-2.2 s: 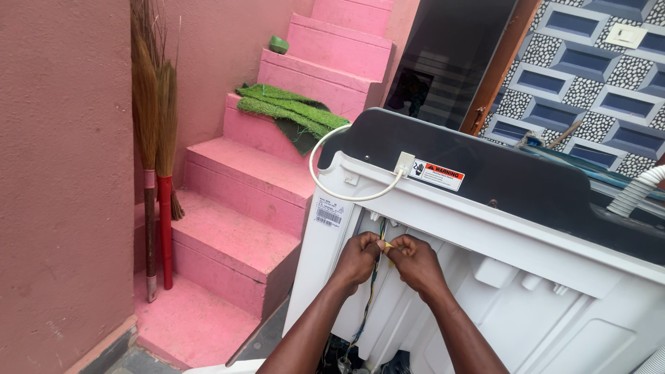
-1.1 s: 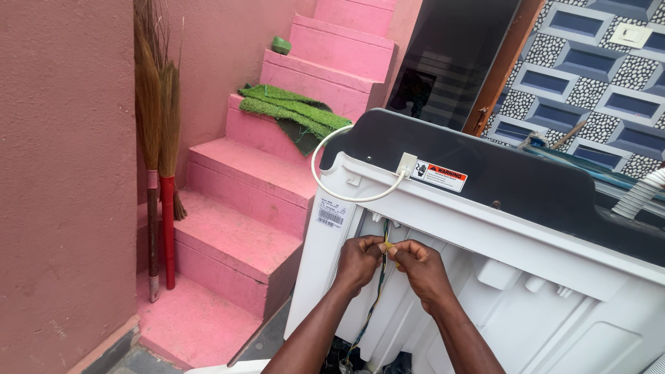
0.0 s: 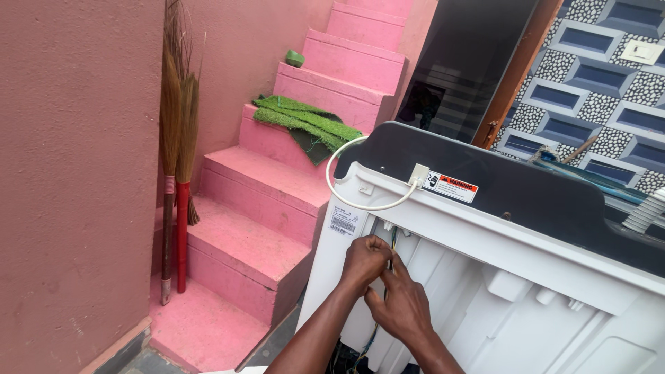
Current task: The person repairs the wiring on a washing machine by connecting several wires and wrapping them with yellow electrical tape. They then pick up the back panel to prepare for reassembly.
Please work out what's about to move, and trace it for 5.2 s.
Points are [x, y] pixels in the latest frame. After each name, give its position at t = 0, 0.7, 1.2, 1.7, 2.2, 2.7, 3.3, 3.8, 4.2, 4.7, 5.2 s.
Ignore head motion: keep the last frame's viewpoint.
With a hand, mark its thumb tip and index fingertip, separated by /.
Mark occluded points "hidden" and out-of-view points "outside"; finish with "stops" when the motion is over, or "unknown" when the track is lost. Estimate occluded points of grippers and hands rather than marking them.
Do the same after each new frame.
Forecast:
yellow electrical tape strip: hidden [392, 251] [395, 250] [395, 253] [396, 250] [401, 266] [405, 257] [406, 263] [401, 258] [395, 251] [399, 252]
right hand: [370, 293]/[381, 278] [393, 256]/[390, 258] [395, 254]/[391, 257] [401, 257]/[393, 258] [402, 261]/[395, 259] [401, 255]/[395, 259] [401, 262]/[406, 261] [395, 264]/[394, 263] [385, 277]/[388, 263] [400, 260]/[401, 253] [400, 255]/[396, 259]

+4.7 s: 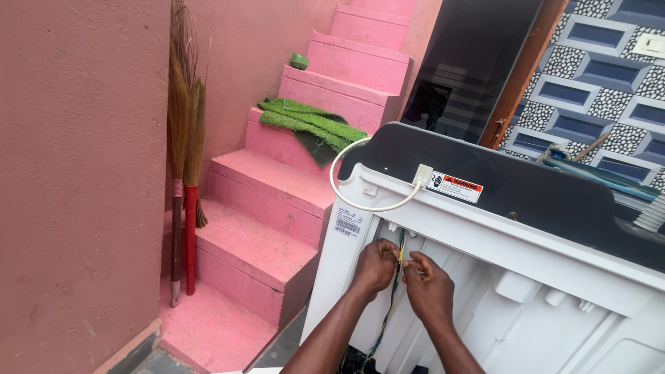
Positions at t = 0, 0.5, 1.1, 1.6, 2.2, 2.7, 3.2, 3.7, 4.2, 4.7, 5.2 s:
multicolored wire bundle: [394, 293] [396, 297] [392, 305] [390, 301] [392, 295] [395, 295] [391, 304] stops
left hand: [390, 254]/[397, 254] [394, 254]/[399, 250] [403, 263]/[399, 257] [402, 253]/[402, 259] [404, 254]/[402, 262] [403, 254]/[403, 260] [395, 261]/[399, 258] [390, 261]/[396, 256] [394, 261]/[390, 252] [396, 261]/[394, 258] [402, 259]/[401, 265]
right hand: [406, 265]/[407, 258] [406, 260]/[401, 264] [406, 260]/[399, 262] [410, 263]/[413, 256] [407, 266]/[408, 271] [403, 270]/[404, 267] [394, 282]/[396, 273] [399, 267]/[397, 264] [403, 269]/[400, 266] [403, 268]/[398, 266] [403, 271]/[408, 272]

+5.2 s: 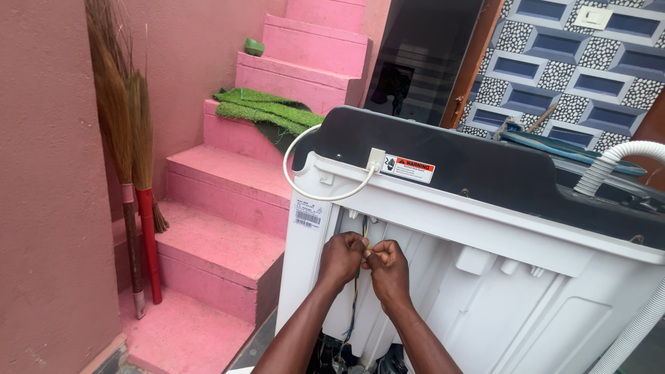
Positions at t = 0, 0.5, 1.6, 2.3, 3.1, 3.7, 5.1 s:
multicolored wire bundle: [355, 289] [357, 289] [357, 288] [359, 289] [355, 311] [361, 291] [360, 289]
left hand: [364, 240]/[364, 246] [363, 241]/[368, 249] [363, 239]/[366, 247] [366, 241]/[367, 245] [363, 245]/[365, 246] [357, 249]/[364, 242] [364, 246]/[356, 233]
right hand: [367, 252]/[372, 253] [369, 253]/[367, 250] [377, 256]/[379, 247] [373, 256]/[370, 250] [353, 273]/[350, 259] [368, 252]/[362, 253] [371, 267]/[368, 248]

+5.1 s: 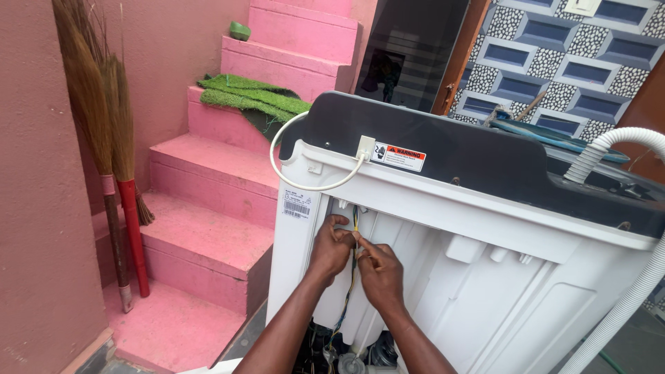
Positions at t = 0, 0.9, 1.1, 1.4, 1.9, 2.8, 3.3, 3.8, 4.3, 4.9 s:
left hand: [356, 235]/[348, 222] [359, 235]/[360, 230] [360, 235]/[360, 229] [363, 235]/[361, 229] [362, 231]/[352, 224] [351, 235]/[358, 232] [349, 236]/[353, 231] [357, 238]/[352, 228] [356, 238]/[345, 225] [347, 234]/[347, 226]
right hand: [363, 256]/[360, 237] [361, 245]/[359, 245] [356, 244]/[358, 245] [360, 243]/[361, 243] [365, 248]/[364, 242] [358, 243]/[360, 238] [357, 245]/[365, 242] [354, 246]/[361, 252] [364, 299]/[371, 295] [377, 373]/[378, 371]

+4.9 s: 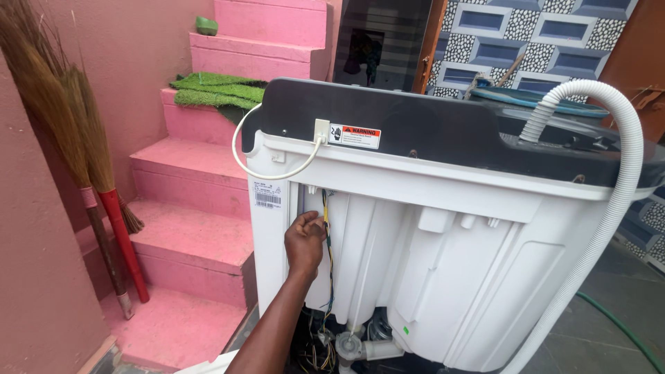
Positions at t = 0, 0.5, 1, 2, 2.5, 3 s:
white back panel: [211, 365] [211, 365] [211, 365] outside outside outside
left hand: [319, 221]/[319, 213] [301, 287]/[304, 286] outside outside outside/[186, 371] outside/[311, 371]
right hand: [370, 351]/[372, 349] outside outside outside outside/[286, 343] outside/[394, 353]

